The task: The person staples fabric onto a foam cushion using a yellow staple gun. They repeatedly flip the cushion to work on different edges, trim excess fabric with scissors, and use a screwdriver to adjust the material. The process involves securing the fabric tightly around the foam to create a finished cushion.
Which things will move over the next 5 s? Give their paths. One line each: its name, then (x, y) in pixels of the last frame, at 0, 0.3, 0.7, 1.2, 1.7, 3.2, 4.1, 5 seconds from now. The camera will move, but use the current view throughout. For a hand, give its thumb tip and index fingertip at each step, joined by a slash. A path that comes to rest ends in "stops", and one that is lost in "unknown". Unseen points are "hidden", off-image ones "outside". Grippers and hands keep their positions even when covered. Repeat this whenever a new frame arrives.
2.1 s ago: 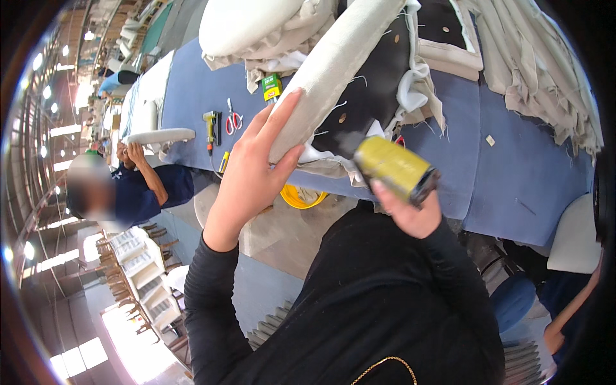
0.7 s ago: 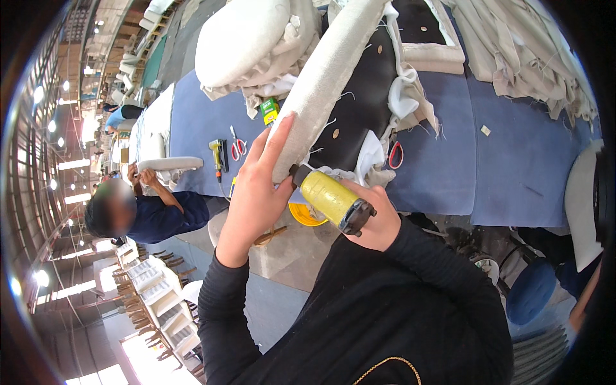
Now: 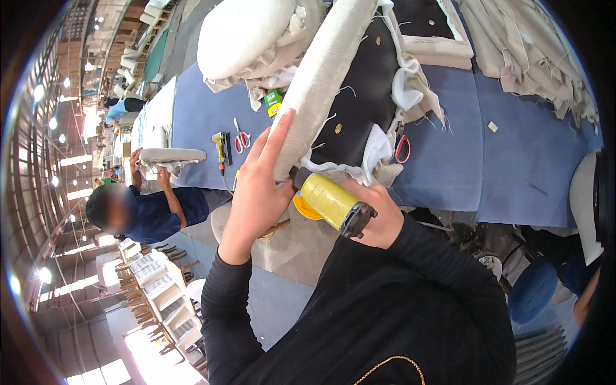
beige fabric-covered seat cushion: (342, 89) (338, 92) (338, 92) (338, 99) (345, 96) (339, 110) (337, 100) (339, 102)
yellow pneumatic staple gun: (332, 202) (333, 207) (331, 206) (427, 162) (478, 170) stops
left hand: (287, 180)/(291, 111) (283, 181)/(291, 113) (283, 183)/(291, 115) (308, 183)/(287, 121) (276, 156)/(254, 127) (311, 171)/(278, 111) (312, 168)/(282, 111) (309, 174)/(288, 117)
right hand: (339, 225)/(330, 189) (340, 233)/(329, 195) (337, 232)/(325, 194) (425, 182)/(434, 156) (441, 170)/(447, 152) (329, 196)/(315, 161) (324, 187)/(313, 156) (326, 192)/(318, 168)

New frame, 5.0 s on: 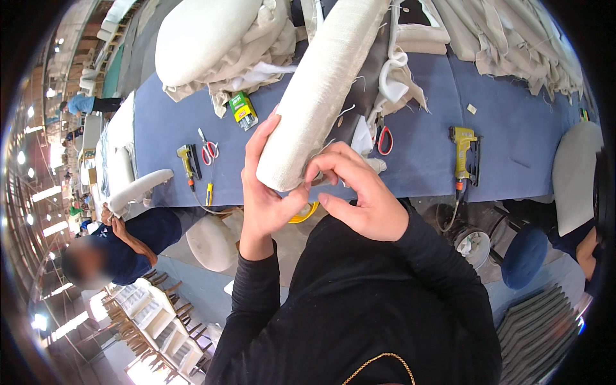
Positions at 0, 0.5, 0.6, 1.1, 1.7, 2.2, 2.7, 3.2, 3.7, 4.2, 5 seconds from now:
beige fabric-covered seat cushion: (332, 96) (395, 141) (407, 138) (450, 110) (460, 76) (448, 56) (456, 59) (467, 73) (474, 100) (433, 85) (447, 76)
yellow pneumatic staple gun: (465, 154) (465, 154) (465, 154) (465, 154) (465, 154) (465, 154) (465, 154) (465, 154) (465, 154) (460, 149) (497, 150)
yellow-handled screwdriver: hidden (363, 68) (363, 68) (363, 68) (339, 84) (357, 66) (352, 72) (351, 102) hidden hidden hidden
left hand: (303, 182)/(271, 118) (384, 226)/(389, 181) (336, 159)/(339, 144) (352, 89)/(360, 70) (337, 88)/(338, 88) (320, 121)/(307, 91) (307, 125)/(293, 93) (289, 120)/(322, 140) (318, 103)/(332, 104) (399, 41)/outside (405, 60)/(377, 20)
right hand: (327, 200)/(316, 175) (441, 196)/(422, 165) (456, 181)/(450, 144) (496, 131)/(486, 94) (468, 53)/outside (406, 18)/outside (422, 23)/outside (438, 46)/outside (440, 125)/(441, 64) (444, 163)/(464, 143) (489, 166)/(468, 142)

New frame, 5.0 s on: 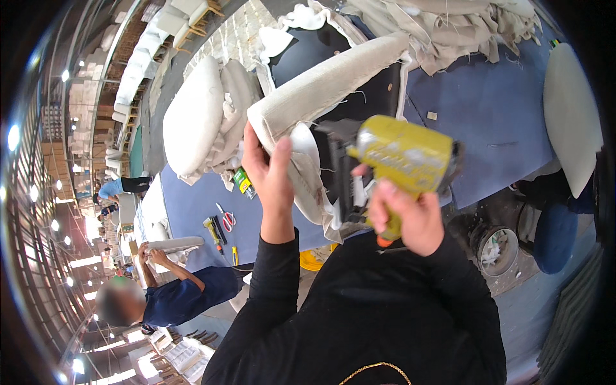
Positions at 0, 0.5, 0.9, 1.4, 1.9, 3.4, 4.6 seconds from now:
beige fabric-covered seat cushion: (332, 120) (339, 116) (341, 113) (341, 131) (397, 131) (430, 163) (426, 165)
yellow pneumatic staple gun: (390, 164) (350, 179) (347, 182) (441, 168) (464, 169) hidden hidden
left hand: (280, 136)/(263, 109) (265, 147)/(262, 116) (268, 146)/(264, 115) (294, 150)/(266, 123) (376, 198)/(358, 127) (376, 148)/(359, 132) (391, 166)/(382, 143)
right hand: (378, 184)/(359, 171) (330, 204)/(324, 179) (327, 202)/(318, 182) (436, 183)/(441, 162) (465, 128)/(461, 102) (492, 130)/(476, 133) (478, 92)/(471, 106)

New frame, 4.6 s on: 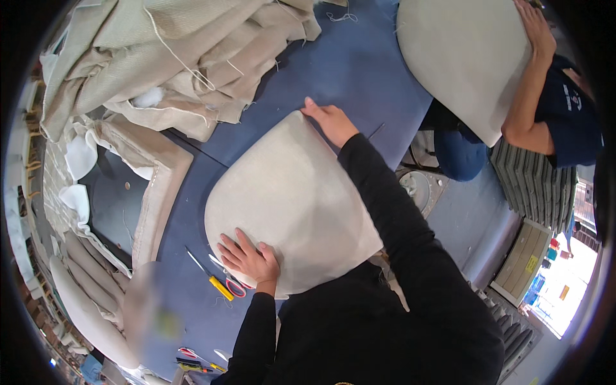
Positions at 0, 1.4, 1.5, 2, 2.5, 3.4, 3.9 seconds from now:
yellow-handled screwdriver: (212, 278) (212, 278) (212, 278) (209, 256) (366, 166) (333, 85) (345, 93)
left hand: (261, 244)/(236, 229) (258, 232)/(237, 219) (234, 248)/(218, 241) (218, 264)/(216, 257) (295, 204)/(275, 182) unknown
right hand: (307, 101)/(305, 114) (305, 260)/(291, 254) (307, 272)/(294, 269) (305, 282)/(296, 270) (354, 165)/(346, 162) (316, 85)/(316, 88) (340, 104)/(346, 99)

